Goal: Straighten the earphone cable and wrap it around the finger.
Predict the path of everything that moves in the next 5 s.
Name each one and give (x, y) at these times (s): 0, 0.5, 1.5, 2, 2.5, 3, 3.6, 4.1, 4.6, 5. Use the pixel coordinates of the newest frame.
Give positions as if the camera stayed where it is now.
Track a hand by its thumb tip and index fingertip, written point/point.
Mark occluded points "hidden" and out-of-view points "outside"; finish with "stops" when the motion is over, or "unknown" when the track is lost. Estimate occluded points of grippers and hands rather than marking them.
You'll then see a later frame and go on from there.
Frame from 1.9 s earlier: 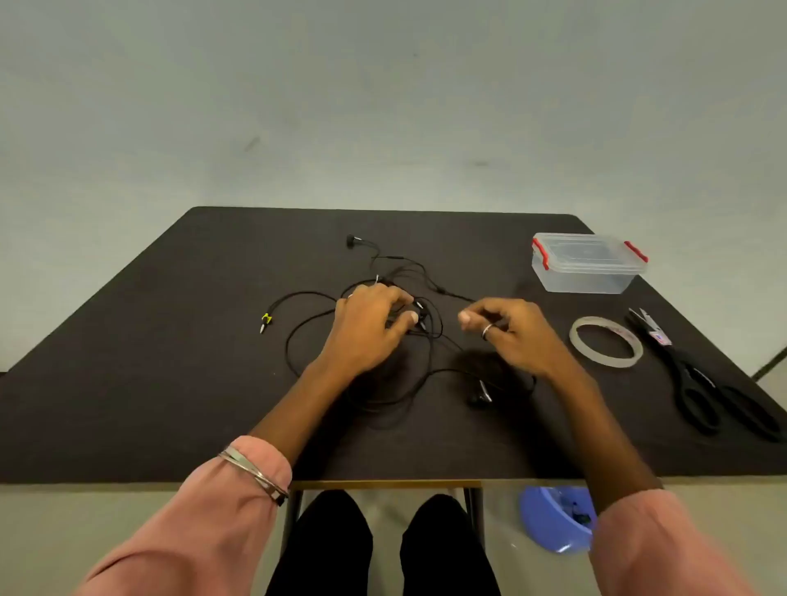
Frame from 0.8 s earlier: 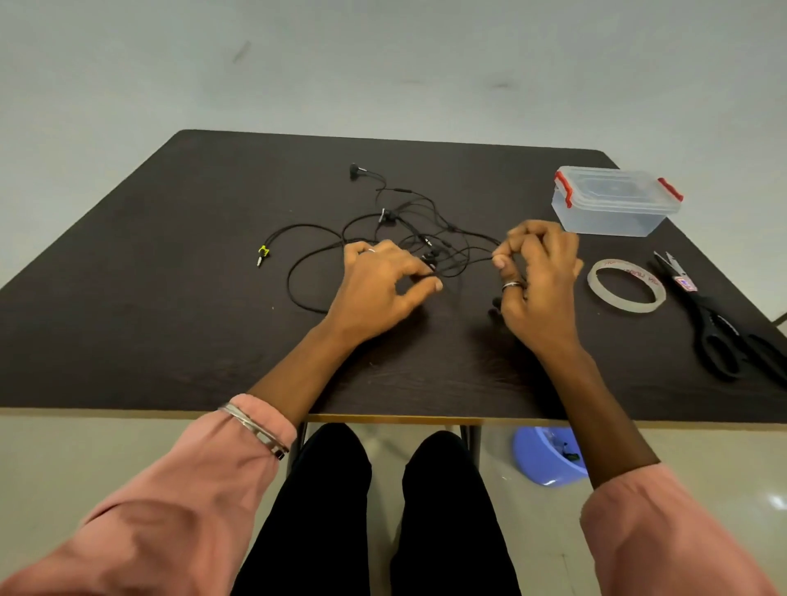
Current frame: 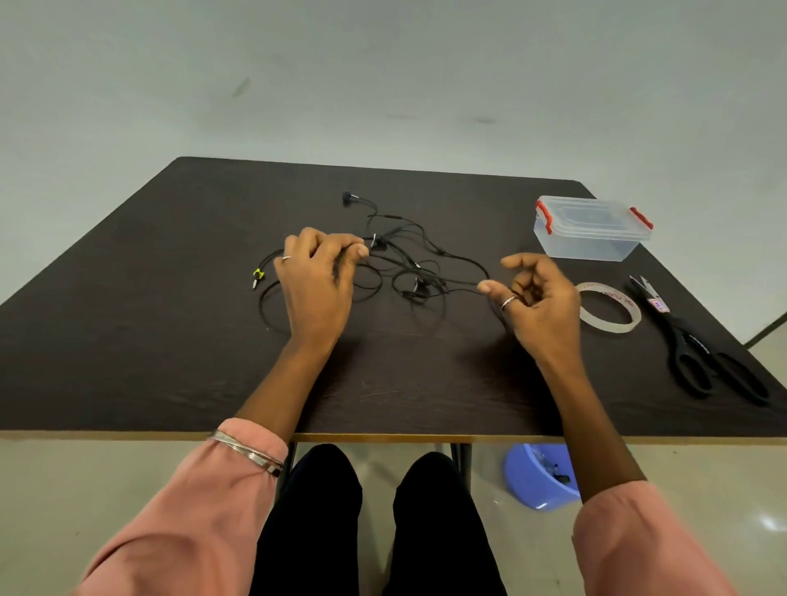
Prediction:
black earphones with yellow-tagged plug: (412, 264) (440, 235) (388, 6) (430, 67) outside outside outside (448, 135) (469, 160) (455, 224)
left hand: (359, 242)/(358, 243) (371, 248)/(366, 241) outside (462, 88)/(458, 30) outside outside outside (429, 107)/(441, 148) (321, 147)/(328, 178) (429, 139)/(424, 174)
right hand: (486, 279)/(504, 263) (537, 166)/(518, 181) (519, 170)/(500, 179) (471, 49)/(443, 77) (475, 154)/(463, 143) (505, 121)/(492, 123) (518, 164)/(505, 183) (469, 136)/(451, 139) (612, 192)/(600, 184) (413, 186)/(411, 171)

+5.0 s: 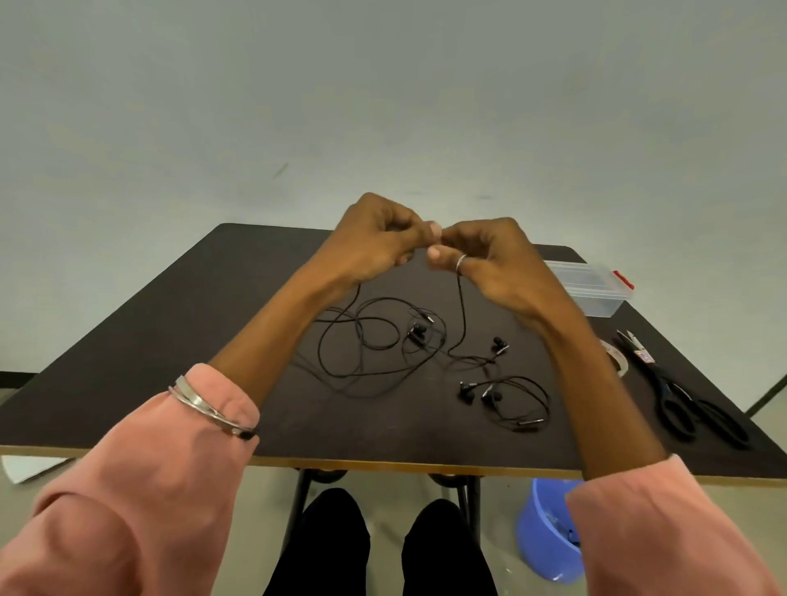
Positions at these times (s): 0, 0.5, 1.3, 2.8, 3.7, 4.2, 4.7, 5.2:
black earphones with yellow-tagged plug: (459, 283) (489, 245) (421, 219) (438, 330) (446, 317) (438, 344) (438, 329) (432, 303)
left hand: (438, 222)/(434, 246) (343, 241)/(344, 255) (379, 213)/(379, 233) (409, 254)/(428, 246) (424, 320)/(433, 282) (402, 274)/(423, 274) (425, 331)/(441, 305) (429, 297)/(455, 291)
right hand: (426, 254)/(424, 243) (626, 248)/(606, 246) (442, 207)/(434, 216) (425, 300)/(410, 300) (455, 317)/(449, 322) (444, 348)/(439, 349) (449, 321)/(440, 319) (456, 294)/(449, 303)

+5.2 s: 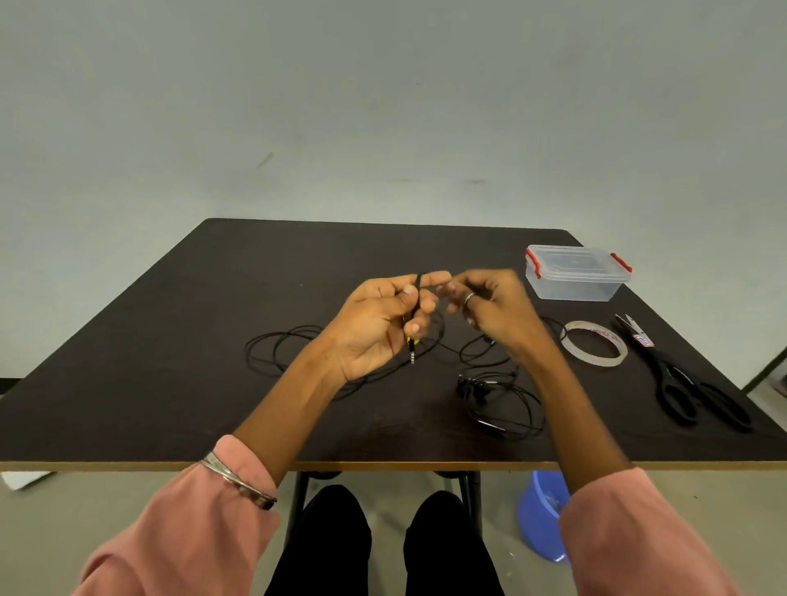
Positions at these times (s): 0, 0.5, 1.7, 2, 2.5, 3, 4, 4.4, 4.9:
black earphones with yellow-tagged plug: (424, 295) (409, 335) (411, 304) (412, 314) (408, 316) (404, 313) (430, 324) (404, 301) (397, 316)
left hand: (420, 289)/(447, 281) (400, 297)/(413, 286) (411, 304)/(435, 324) (419, 321)/(438, 318) (415, 301)/(439, 314) (405, 289)/(433, 292) (429, 320)/(457, 310) (406, 294)/(426, 268) (399, 320)/(420, 287)
right hand: (448, 284)/(441, 294) (425, 348)/(414, 353) (448, 270)/(436, 268) (442, 283)/(434, 280) (445, 296)/(430, 295) (436, 338)/(420, 338) (445, 270)/(444, 267) (426, 342)/(409, 340) (438, 303)/(424, 302)

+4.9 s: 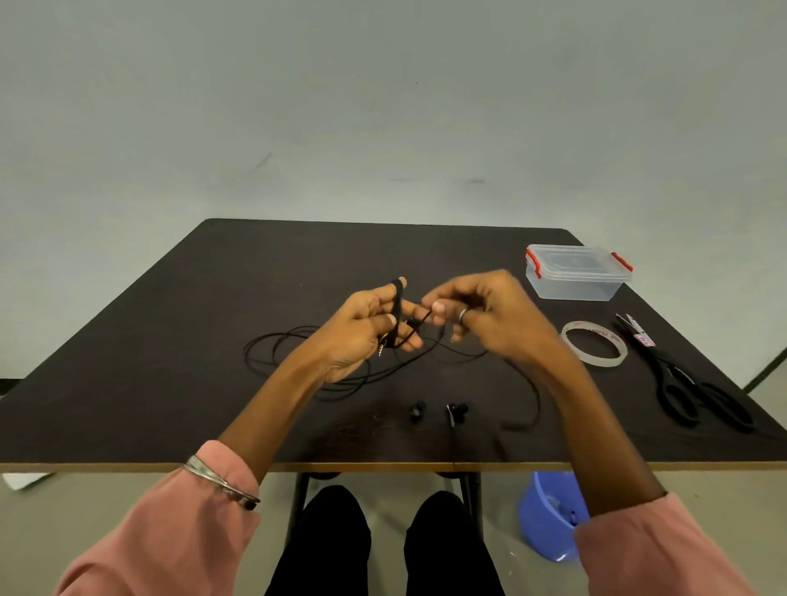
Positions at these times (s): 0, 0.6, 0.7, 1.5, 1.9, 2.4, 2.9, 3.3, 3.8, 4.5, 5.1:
black earphones with yellow-tagged plug: (396, 316) (405, 303) (395, 294) (414, 308) (420, 293) (377, 292) (405, 323) (412, 331) (412, 319) (422, 339) (420, 335)
left hand: (398, 320)/(420, 287) (407, 285)/(437, 292) (395, 276)/(424, 272) (408, 304)/(427, 307) (415, 286)/(443, 307) (379, 267)/(394, 264) (413, 301)/(431, 324) (420, 333)/(442, 343) (410, 313)/(421, 328) (407, 325)/(411, 346) (407, 319)/(415, 328)
right hand: (437, 303)/(424, 302) (434, 284)/(428, 291) (423, 307)/(413, 310) (439, 276)/(431, 272) (453, 270)/(445, 267) (405, 347)/(405, 346) (420, 298)/(414, 304) (423, 275)/(416, 282) (425, 322)/(420, 303) (436, 326)/(416, 297) (432, 332)/(423, 325)

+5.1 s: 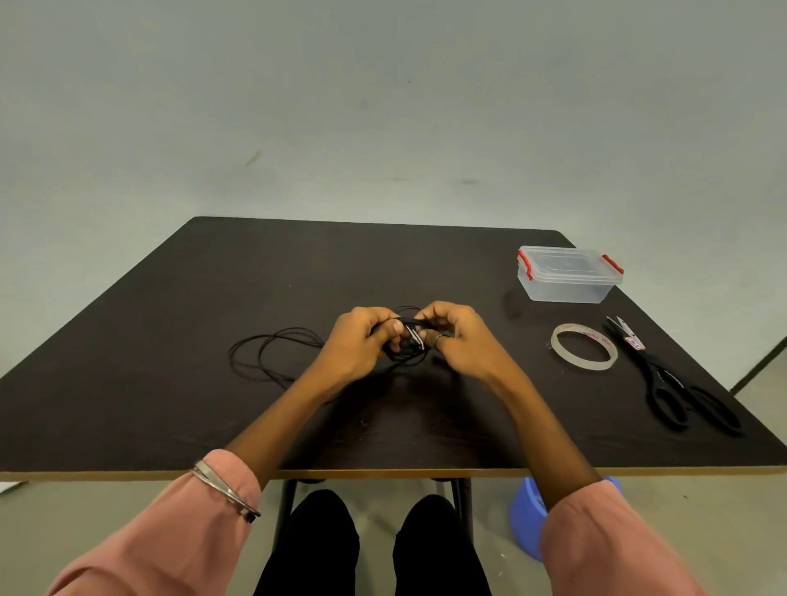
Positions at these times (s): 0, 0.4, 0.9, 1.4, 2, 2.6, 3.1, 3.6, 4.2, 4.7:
black earphones with yellow-tagged plug: (409, 338) (411, 329) (416, 336) (418, 330) (429, 342) (507, 367) (510, 371) (515, 374) stops
left hand: (396, 321)/(405, 331) (390, 305)/(391, 315) (400, 324)/(413, 337) (409, 314)/(418, 337) (419, 332)/(430, 332) (481, 352)/(485, 331) (486, 353)/(490, 342) (492, 348)/(489, 338) (479, 363)/(481, 339) (488, 346)/(490, 347)
right hand: (421, 334)/(412, 328) (425, 323)/(417, 310) (432, 342)/(408, 299) (425, 308)/(416, 304) (445, 321)/(432, 305) (519, 357)/(500, 347) (527, 370)/(516, 359) (530, 368)/(523, 355) (532, 374)/(518, 360) (525, 363)/(513, 356)

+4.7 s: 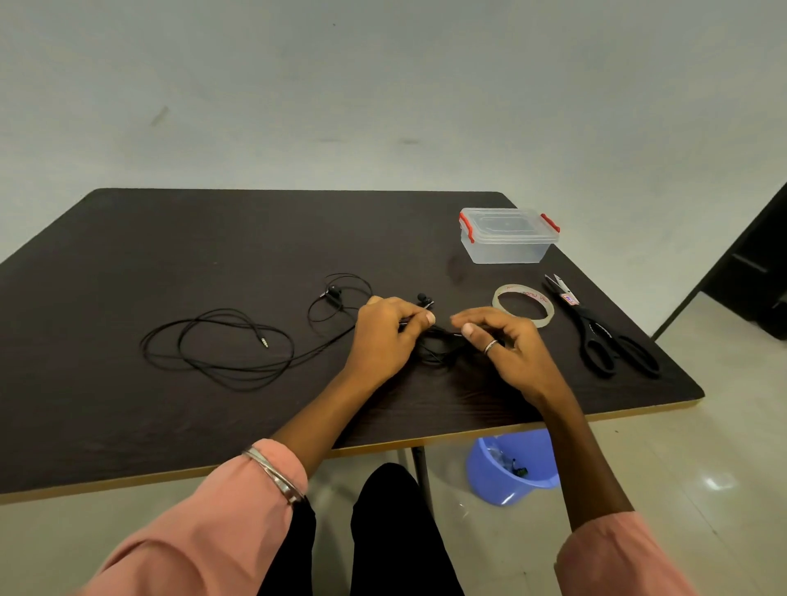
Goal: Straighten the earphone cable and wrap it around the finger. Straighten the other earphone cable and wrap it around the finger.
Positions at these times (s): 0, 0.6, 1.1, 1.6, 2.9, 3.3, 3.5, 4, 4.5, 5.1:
black earphones with yellow-tagged plug: (441, 345) (413, 358) stops
plain black earphones: (289, 355) (289, 355) (270, 337) (164, 225) (62, 12) outside outside (158, 82) (152, 139) (167, 168)
left hand: (429, 314)/(431, 315) (353, 281)/(356, 272) (285, 326)/(282, 328) (209, 194)/(219, 218) (187, 63)/(210, 103) outside outside/(163, 27) (245, 125)/(259, 162) (241, 159)/(246, 193) (188, 144)/(199, 181)
right hand: (466, 328)/(453, 322) (487, 287)/(475, 292) (347, 327)/(354, 309) (280, 239)/(286, 229) (300, 141)/(296, 149) (307, 213)/(293, 210) (324, 231)/(316, 226) (292, 136)/(286, 156) (249, 201)/(256, 155) (309, 208)/(336, 177)

